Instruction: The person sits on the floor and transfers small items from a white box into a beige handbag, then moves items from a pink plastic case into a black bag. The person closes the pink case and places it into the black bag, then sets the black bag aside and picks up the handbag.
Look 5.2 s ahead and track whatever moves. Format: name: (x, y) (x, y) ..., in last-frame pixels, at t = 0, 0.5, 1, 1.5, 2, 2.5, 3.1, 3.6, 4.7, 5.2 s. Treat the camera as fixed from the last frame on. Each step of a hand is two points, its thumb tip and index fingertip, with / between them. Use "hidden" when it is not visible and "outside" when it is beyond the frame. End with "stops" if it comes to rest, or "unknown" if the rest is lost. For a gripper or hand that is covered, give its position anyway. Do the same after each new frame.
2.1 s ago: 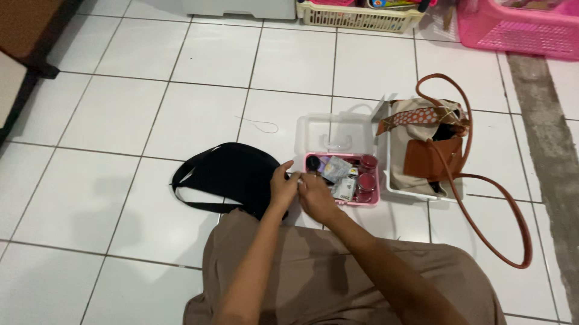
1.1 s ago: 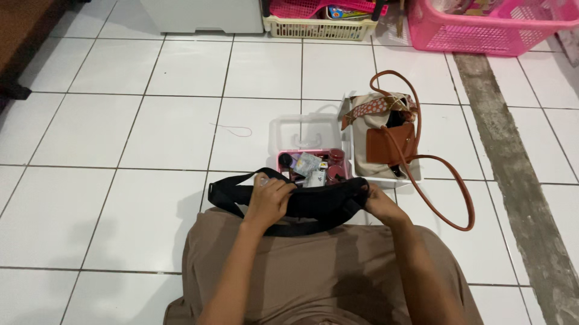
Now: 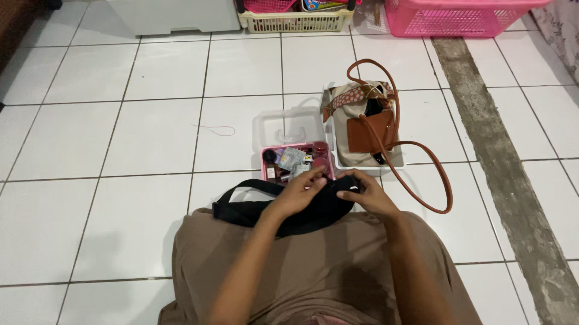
black bag: (312, 208) (323, 207) (327, 204) (318, 212) (310, 214) (313, 216) (310, 211) (310, 219) (311, 218) (309, 212)
red-lidded jar: (320, 164) (320, 164) (320, 164) (320, 164) (320, 164) (315, 168) (307, 174) (299, 216) hidden (281, 211)
left hand: (324, 183)/(325, 169) (302, 187)/(298, 183) (298, 206)/(295, 188) (300, 214)/(305, 210) (278, 210)/(275, 203) (272, 219)/(279, 195) (270, 203)/(253, 192) (260, 211)/(264, 205) (271, 220)/(280, 186) (267, 215)/(274, 199)
right hand: (340, 196)/(340, 181) (360, 192)/(361, 184) (363, 190)/(363, 184) (318, 201)/(312, 202) (320, 235)/(296, 191) (309, 164)/(308, 158) (301, 188)/(305, 171) (302, 225)/(296, 208) (296, 221)/(299, 215) (317, 154)/(315, 146)

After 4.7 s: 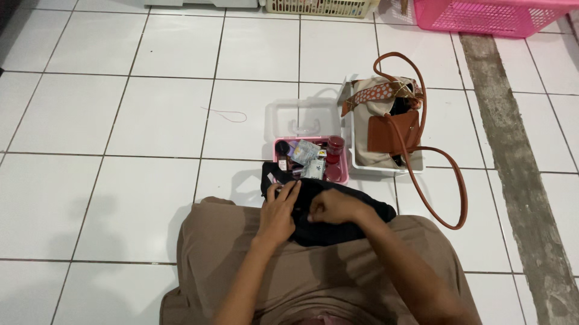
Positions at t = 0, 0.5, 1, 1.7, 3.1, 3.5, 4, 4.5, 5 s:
red-lidded jar: (336, 144) (332, 147) (328, 152) (293, 203) (300, 203) stops
red-lidded jar: (333, 172) (333, 172) (333, 172) (333, 172) (316, 191) (315, 196) (313, 202) stops
bunch of silver sachets: (308, 159) (308, 159) (308, 159) (308, 159) (308, 159) (308, 159) (308, 159) (304, 155) (314, 141)
left hand: (287, 216)/(299, 182) (283, 210)/(292, 195) (282, 212)/(286, 187) stops
right hand: (312, 218)/(314, 211) (335, 149)/(333, 140) (326, 168)/(330, 150) (291, 207)/(295, 193) (317, 203)/(322, 181) (313, 203)/(312, 197) (310, 195)/(317, 193) (311, 158)/(315, 151) (321, 145)/(323, 131)

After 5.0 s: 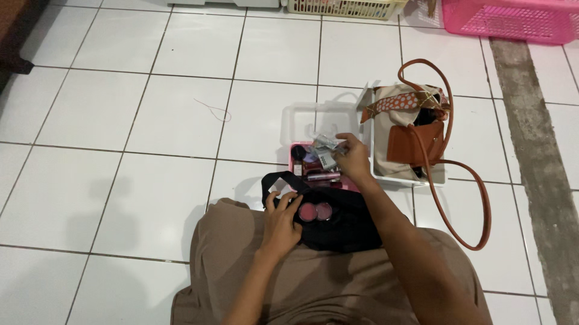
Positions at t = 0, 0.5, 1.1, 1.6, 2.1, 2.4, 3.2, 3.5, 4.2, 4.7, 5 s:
bunch of silver sachets: (327, 150) (334, 178) (343, 220) stops
shiny pink cosmetic tube: (324, 176) (324, 176) (324, 176) (317, 175) (323, 209) hidden hidden hidden hidden hidden hidden
slim pink lip pencil: hidden hidden hidden hidden (323, 171) (323, 171) hidden hidden (316, 208) hidden hidden
left hand: (294, 225)/(300, 197) (295, 228)/(302, 198) (295, 230)/(304, 202) (294, 230)/(302, 201) (294, 229)/(303, 199) (299, 232)/(311, 203) (297, 231)/(306, 202) (295, 230)/(305, 202) (296, 226)/(302, 203) (297, 235)/(311, 201) (298, 233)/(309, 200)
right hand: (333, 153)/(336, 139) (342, 208)/(342, 209) (344, 178)/(342, 178) (328, 172)/(327, 172) (333, 216)/(333, 209) (339, 213)/(340, 213) (329, 168)/(325, 167) (336, 170)/(332, 163) (338, 222)/(327, 217) (349, 216)/(348, 215) (344, 220)/(346, 219)

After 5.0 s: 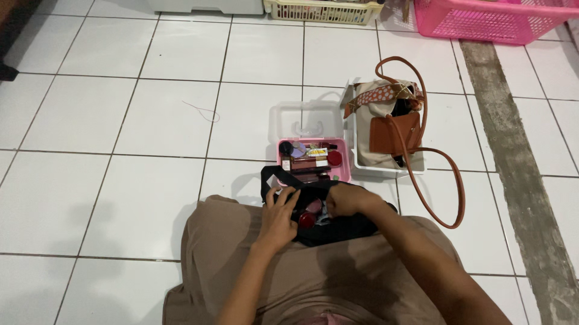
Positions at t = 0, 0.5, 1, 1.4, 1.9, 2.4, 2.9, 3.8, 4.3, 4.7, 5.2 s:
mauve lip gloss tube: (306, 160) (306, 160) (302, 160) (311, 172) (324, 194) (334, 212) (334, 212) hidden hidden hidden hidden
brown lip cream tube with white label: (309, 164) (309, 164) (309, 164) (309, 164) (309, 164) (309, 164) (310, 163) (326, 206) (332, 210) stops
right hand: (332, 211)/(334, 211) (311, 159)/(308, 153) (310, 164)/(303, 155) (310, 184)/(307, 175) (331, 205)/(330, 207) (320, 161)/(317, 157) (322, 173)/(321, 166) (335, 206)/(335, 207) (318, 164)/(316, 163) (318, 171)/(315, 166) (317, 183)/(310, 172)

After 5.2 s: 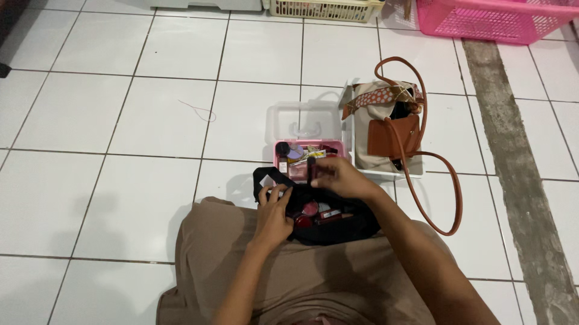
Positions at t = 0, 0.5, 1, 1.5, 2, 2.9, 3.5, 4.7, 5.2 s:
dark cosmetic tube: (311, 171) (323, 196) (333, 218) (333, 218) (333, 218) (333, 218) hidden hidden hidden
dark red lip tint tube: hidden (311, 179) (311, 179) hidden hidden (319, 172) hidden (336, 219) hidden
reddish lip gloss with black cap: hidden hidden hidden hidden hidden hidden (317, 179) (320, 167) (324, 203)
left hand: (285, 219)/(290, 188) (290, 224)/(298, 196) (285, 225)/(296, 198) (283, 222)/(290, 196) (283, 222)/(289, 196) (286, 221)/(291, 192) (290, 224)/(301, 204) (286, 221)/(295, 194) (287, 227)/(296, 195)
right hand: (313, 185)/(306, 174) (337, 206)/(335, 207) (318, 172)/(316, 172) (309, 182)/(309, 175) (320, 184)/(320, 179) (319, 178)/(316, 168) (339, 206)/(337, 201) (321, 172)/(322, 158) (335, 202)/(333, 197)

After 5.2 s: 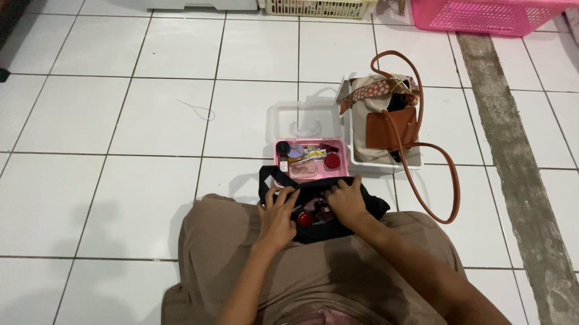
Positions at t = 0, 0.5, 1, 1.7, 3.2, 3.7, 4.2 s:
black bag: (326, 210) (309, 213) (319, 215) (316, 214) (320, 210) stops
small silver-capped bottle: hidden hidden hidden (282, 175) (317, 191) stops
left hand: (288, 224)/(296, 193) (268, 214)/(281, 190) (280, 215)/(294, 201) (276, 218)/(284, 193) (281, 214)/(290, 187) (281, 203)/(287, 173) (282, 207)/(290, 178)
right hand: (335, 199)/(332, 194) (317, 215)/(314, 209) (332, 193)/(337, 187) (290, 176)/(291, 173) (332, 174)/(331, 173) (325, 204)/(325, 196) (323, 185)/(328, 187)

